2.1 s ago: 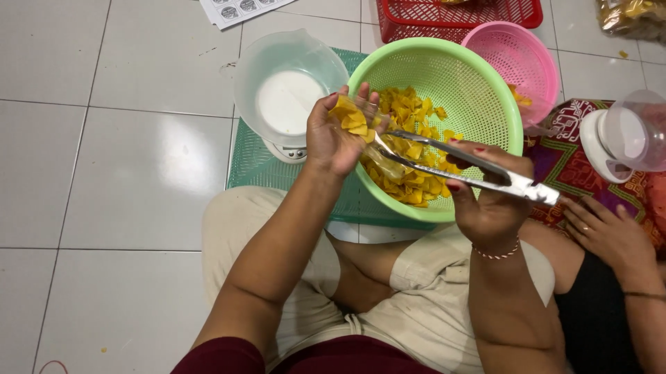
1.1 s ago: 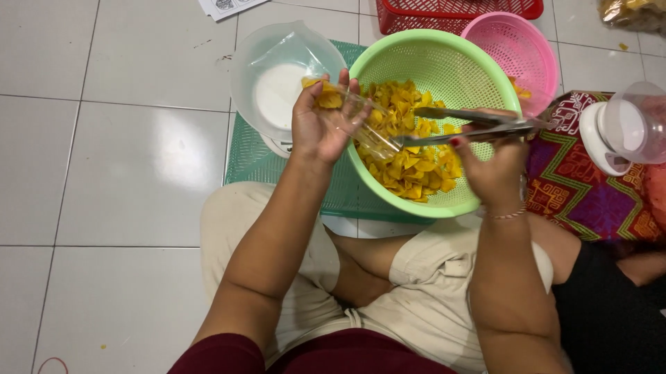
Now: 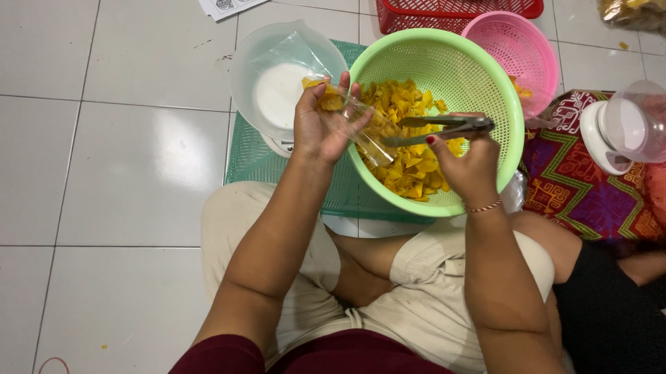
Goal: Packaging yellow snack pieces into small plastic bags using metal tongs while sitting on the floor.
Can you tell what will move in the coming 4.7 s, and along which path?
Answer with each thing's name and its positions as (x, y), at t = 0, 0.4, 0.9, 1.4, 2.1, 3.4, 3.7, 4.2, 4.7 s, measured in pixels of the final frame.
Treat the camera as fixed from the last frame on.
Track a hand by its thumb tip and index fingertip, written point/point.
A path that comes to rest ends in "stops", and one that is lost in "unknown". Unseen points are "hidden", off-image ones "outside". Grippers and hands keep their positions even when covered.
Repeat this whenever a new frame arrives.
metal tongs: (442, 129) (470, 121) (549, 125) (458, 168) (425, 166) (511, 124) (421, 144) (482, 123) (434, 143)
clear plastic bag of yellow chips: (338, 105) (337, 104) (337, 101) (354, 108) (365, 101) (350, 106) (352, 112) stops
left hand: (323, 87)/(325, 81) (321, 86)/(323, 83) (320, 83)/(322, 78) (329, 85)/(336, 80) (362, 100)/(375, 92) (311, 77)/(324, 65) (318, 83)/(332, 71) stops
right hand: (430, 136)/(452, 117) (462, 126)/(475, 117) (561, 139)/(586, 125) (436, 185)/(467, 165) (410, 180)/(437, 162) (497, 137)/(528, 113) (413, 157)/(424, 135) (474, 128)/(486, 117) (426, 159)/(438, 132)

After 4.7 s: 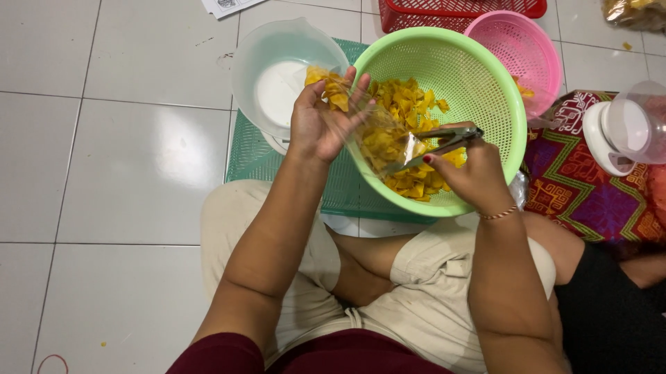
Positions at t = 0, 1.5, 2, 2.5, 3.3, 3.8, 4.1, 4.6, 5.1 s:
metal tongs: (437, 144) (525, 127) (469, 131) (522, 125) (468, 165) (445, 171) (512, 165) (434, 130) (464, 123)
clear plastic bag of yellow chips: (356, 112) (358, 116) (359, 117) (353, 115) (373, 120) (372, 114) (347, 107) (333, 103) (335, 103)
left hand: (321, 85)/(331, 74) (324, 85)/(332, 75) (323, 87)/(333, 77) (320, 86)/(333, 75) (349, 98)/(353, 88) (357, 102)/(358, 91) (313, 82)/(321, 66) (304, 82)/(321, 66) (303, 81)/(320, 65)
right hand: (429, 160)/(441, 134) (512, 143)/(538, 120) (456, 140)/(469, 133) (528, 127)/(538, 120) (441, 177)/(478, 153) (427, 176)/(450, 170) (494, 185)/(530, 147) (421, 143)/(432, 130) (453, 130)/(467, 114)

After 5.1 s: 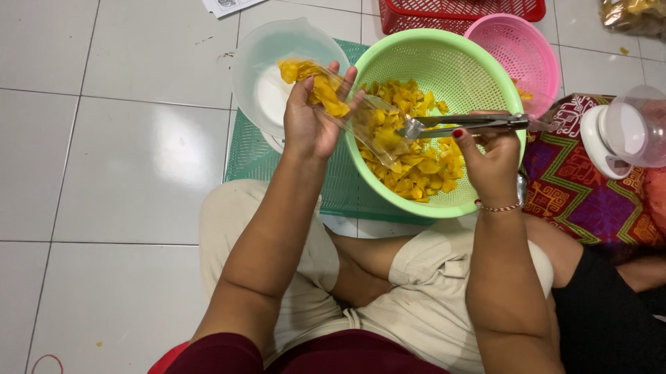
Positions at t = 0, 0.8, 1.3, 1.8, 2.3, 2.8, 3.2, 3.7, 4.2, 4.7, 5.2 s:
metal tongs: (466, 126) (465, 126) (552, 152) (438, 173) (505, 175) (460, 132) (482, 129) (473, 130) (486, 125) (503, 164) (523, 154)
clear plastic bag of yellow chips: (338, 104) (340, 104) (341, 105) (373, 116) (345, 104) (341, 104) (341, 103) (341, 103) (340, 102) (347, 104) (311, 103)
left hand: (307, 81)/(324, 66) (309, 82)/(322, 68) (310, 83)/(326, 68) (356, 101)/(356, 88) (314, 81)/(335, 64) (309, 83)/(328, 66) (308, 82)/(326, 66) (308, 82)/(326, 68) (308, 81)/(326, 66) (315, 82)/(328, 71) (289, 79)/(301, 69)
right hand: (455, 132)/(470, 117) (454, 135)/(463, 125) (564, 171)/(594, 141) (421, 183)/(444, 170) (480, 184)/(510, 163) (455, 136)/(469, 129) (474, 132)/(482, 127) (466, 141)/(475, 122) (479, 131)/(488, 117) (485, 174)/(523, 149) (507, 183)/(558, 145)

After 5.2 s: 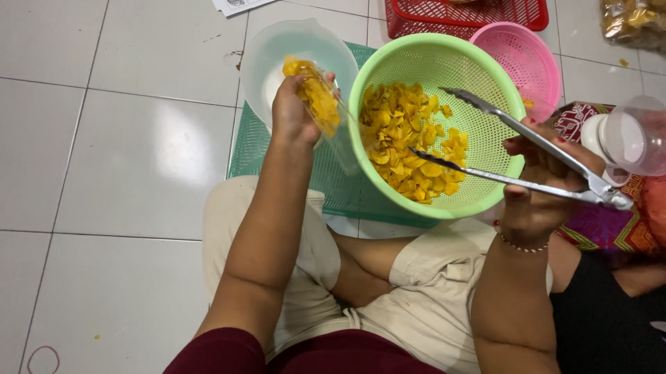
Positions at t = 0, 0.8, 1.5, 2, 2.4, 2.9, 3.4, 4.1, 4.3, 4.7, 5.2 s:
metal tongs: (526, 156) (501, 208) (377, 176) (436, 96) (508, 83) (552, 76) (556, 129) (504, 152) (494, 156) (478, 164) (518, 187)
clear plastic bag of yellow chips: (317, 104) (325, 112) (317, 114) (335, 82) outside outside stops
left hand: (297, 80)/(308, 70) (278, 140)/(234, 112) (266, 194)/(228, 161) (272, 178)/(263, 155) (249, 163)/(245, 147) (252, 165)/(243, 153) (247, 157)/(241, 150) (311, 219)/(296, 226) (343, 242)/(331, 247) (433, 278)/(422, 277) (486, 217)/(467, 196)
right hand: (510, 184)/(560, 148) (488, 231)/(536, 194) (356, 177)/(379, 165) (417, 94)/(447, 86) outside (548, 76)/(563, 70) (558, 126)/(564, 128) (468, 162)/(473, 168) (465, 164)/(470, 172) (476, 175)/(477, 180) (507, 184)/(507, 160)

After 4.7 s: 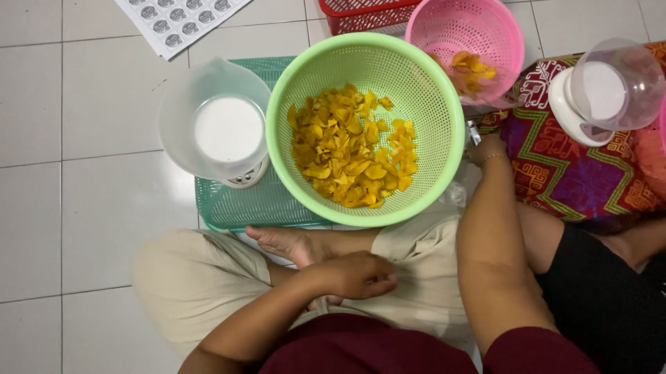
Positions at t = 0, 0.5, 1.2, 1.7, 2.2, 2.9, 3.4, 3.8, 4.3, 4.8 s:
metal tongs: (472, 133) (499, 162) (492, 150) (479, 158) (496, 158) (382, 204) (386, 217) (389, 223) (372, 229) (432, 182)
empty clear plastic bag: hidden (470, 185) (468, 180) (507, 235) (393, 206) (359, 214) (359, 221) (365, 238) (361, 243) (357, 205)
left hand: (390, 285)/(385, 283) (463, 203)/(445, 180) (466, 206)/(477, 203) (458, 255)/(476, 249) (358, 220)/(367, 209) (355, 224)/(360, 220) (364, 239)/(354, 213) (368, 240)/(352, 237) (369, 260)/(351, 240) (353, 285)/(353, 274)
right hand: (472, 146)/(475, 151) (484, 161)/(483, 132) (471, 146)/(472, 146) (465, 149)/(469, 151) (480, 154)/(475, 158) (375, 215)/(381, 212) (379, 224)/(379, 222) (379, 232)/(377, 227) (366, 247)/(362, 224) (395, 191)/(402, 178)

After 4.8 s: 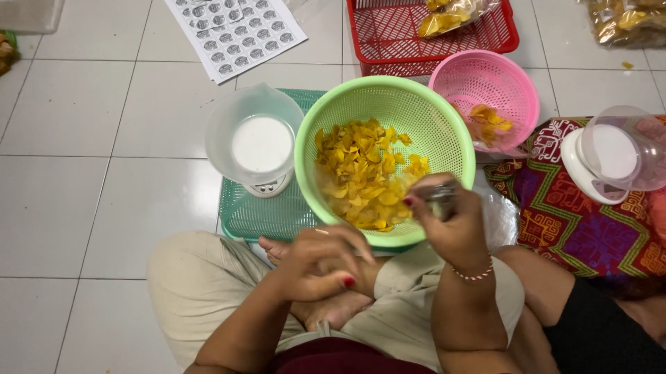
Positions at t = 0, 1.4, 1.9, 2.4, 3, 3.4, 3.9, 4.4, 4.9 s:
metal tongs: (439, 197) (391, 221) (377, 240) (375, 239) (367, 238) (372, 232) (370, 250) (363, 245) (370, 246)
empty clear plastic bag: (369, 213) (327, 208) (310, 191) (278, 182) (298, 195) (297, 186) (275, 180) (289, 174) (297, 181)
left hand: (360, 282)/(361, 274) (330, 203)/(297, 143) (326, 199)/(305, 148) (293, 184)/(279, 149) (303, 186)/(291, 148) (311, 184)/(298, 150) (282, 182)/(266, 144) (318, 195)/(306, 149) (289, 168)/(291, 144)
right hand: (404, 204)/(412, 191) (367, 211)/(379, 213) (368, 242)/(341, 214) (358, 243)/(336, 221) (353, 240)/(325, 205) (354, 235)/(339, 223) (360, 253)/(334, 209) (357, 256)/(331, 207) (346, 255)/(337, 241)

